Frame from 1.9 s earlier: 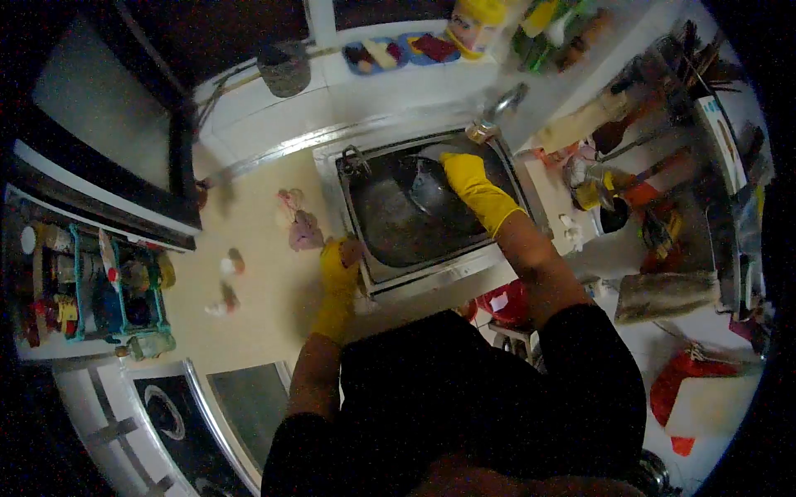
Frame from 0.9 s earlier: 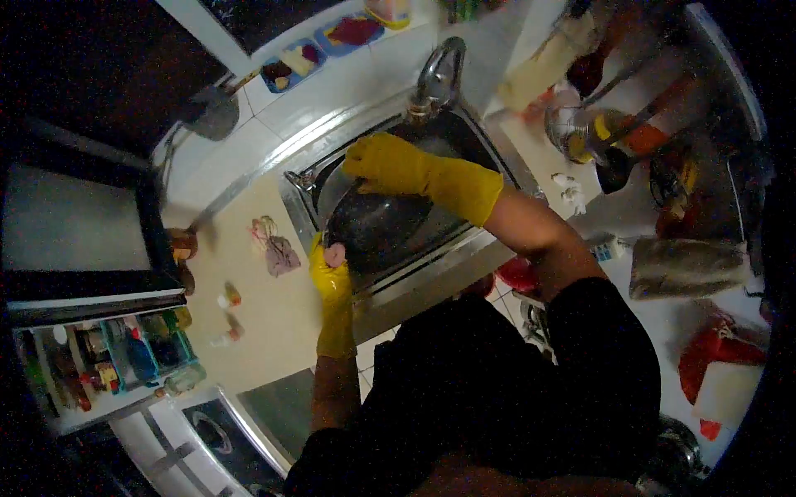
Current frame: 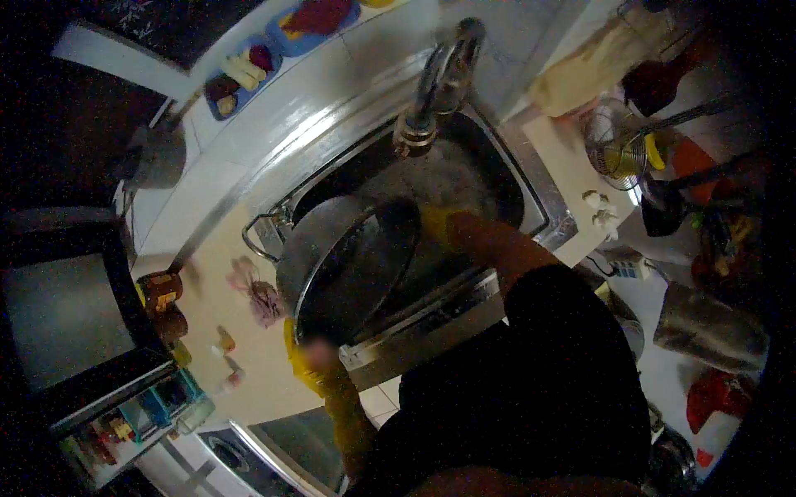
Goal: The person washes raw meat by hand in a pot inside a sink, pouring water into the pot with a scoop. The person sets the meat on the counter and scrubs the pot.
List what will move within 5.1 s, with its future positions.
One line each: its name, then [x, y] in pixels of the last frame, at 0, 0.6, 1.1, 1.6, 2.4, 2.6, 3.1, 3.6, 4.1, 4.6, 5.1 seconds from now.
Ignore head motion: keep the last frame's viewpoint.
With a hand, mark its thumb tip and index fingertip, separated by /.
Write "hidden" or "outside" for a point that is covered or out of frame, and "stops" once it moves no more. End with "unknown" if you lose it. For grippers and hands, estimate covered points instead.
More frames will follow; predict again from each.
round steel pot: [348, 266] [347, 274] [369, 258] [358, 251] [387, 224] [400, 217] [405, 220] [401, 214] stops
pale pink rag-like meat pieces: [257, 296] [257, 296] [257, 296] [257, 296] [257, 296] [257, 296] [260, 290] [351, 226] [391, 206] stops
small pink meat piece: [317, 353] [318, 361] [325, 350] [332, 339] [310, 337] [315, 318] [243, 282] [342, 261] hidden hidden hidden
left hand: [306, 330]/[293, 317] [314, 341]/[299, 330] [320, 339]/[309, 304] [319, 331]/[308, 311] [323, 334]/[317, 322] [319, 322]/[314, 309] [254, 290]/[230, 279] [356, 260]/[331, 235] [451, 295]/[448, 273] [439, 295]/[436, 280] [433, 291]/[424, 274]
right hand: [404, 220]/[402, 220] [418, 219]/[411, 215] [436, 218]/[413, 196] [433, 213]/[399, 178] [431, 195]/[435, 187] [451, 194]/[451, 187] [456, 199]/[461, 193] [406, 199]/[401, 196] [532, 307]/[518, 304] [528, 279]/[522, 283] [519, 257]/[516, 263]

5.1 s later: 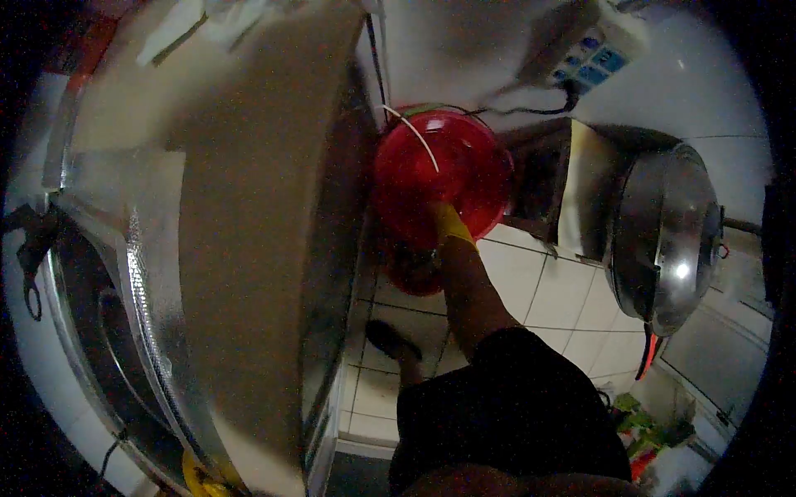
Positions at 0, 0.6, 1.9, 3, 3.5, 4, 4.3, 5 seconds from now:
pale pink rag-like meat pieces: [161, 349] [161, 349] [161, 349] hidden hidden [159, 366] [160, 350] [135, 354]
red plastic water scoop: [432, 181] [445, 179] [546, 434] [106, 398] [94, 398] hidden [512, 230] hidden
left hand: [205, 464]/[197, 435] [208, 462]/[197, 433] [190, 435]/[175, 411] [180, 367]/[190, 349] [183, 347]/[189, 334] [169, 372]/[172, 365] [160, 353]/[161, 356] [137, 363]/[134, 354]
right hand: [432, 195]/[439, 202] [442, 192]/[450, 200] [605, 495]/[577, 487] [114, 431]/[112, 401] [90, 428]/[74, 397] unknown

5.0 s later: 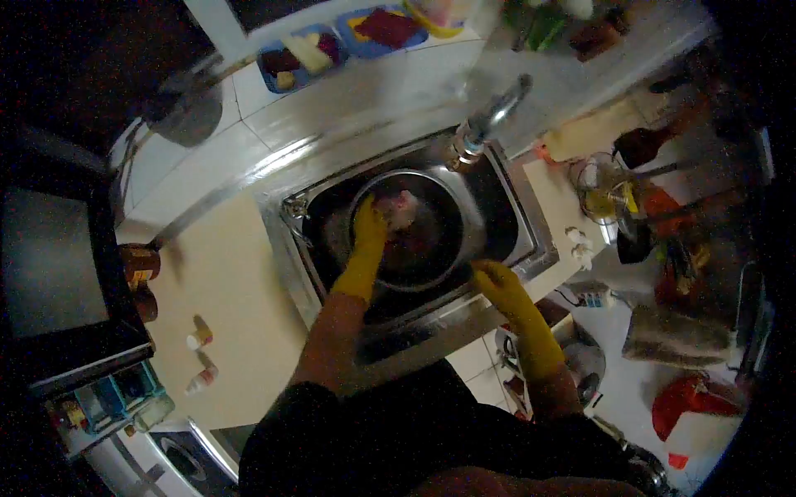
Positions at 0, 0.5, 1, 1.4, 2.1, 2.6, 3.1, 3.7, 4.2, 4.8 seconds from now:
pale pink rag-like meat pieces: [398, 209] [371, 226] [380, 219] [389, 228] [389, 216] [399, 231] [401, 235] [404, 240] [415, 230] hidden
left hand: [384, 209]/[377, 199] [359, 219]/[373, 219] unknown
right hand: [477, 273]/[474, 264] [357, 229]/[360, 219] [374, 219]/[379, 213] [382, 217]/[386, 209] [391, 202]/[396, 200] [399, 220]/[397, 210] [383, 236]/[382, 233] [402, 232]/[395, 229] [408, 212]/[393, 208] [415, 241]/[393, 221]

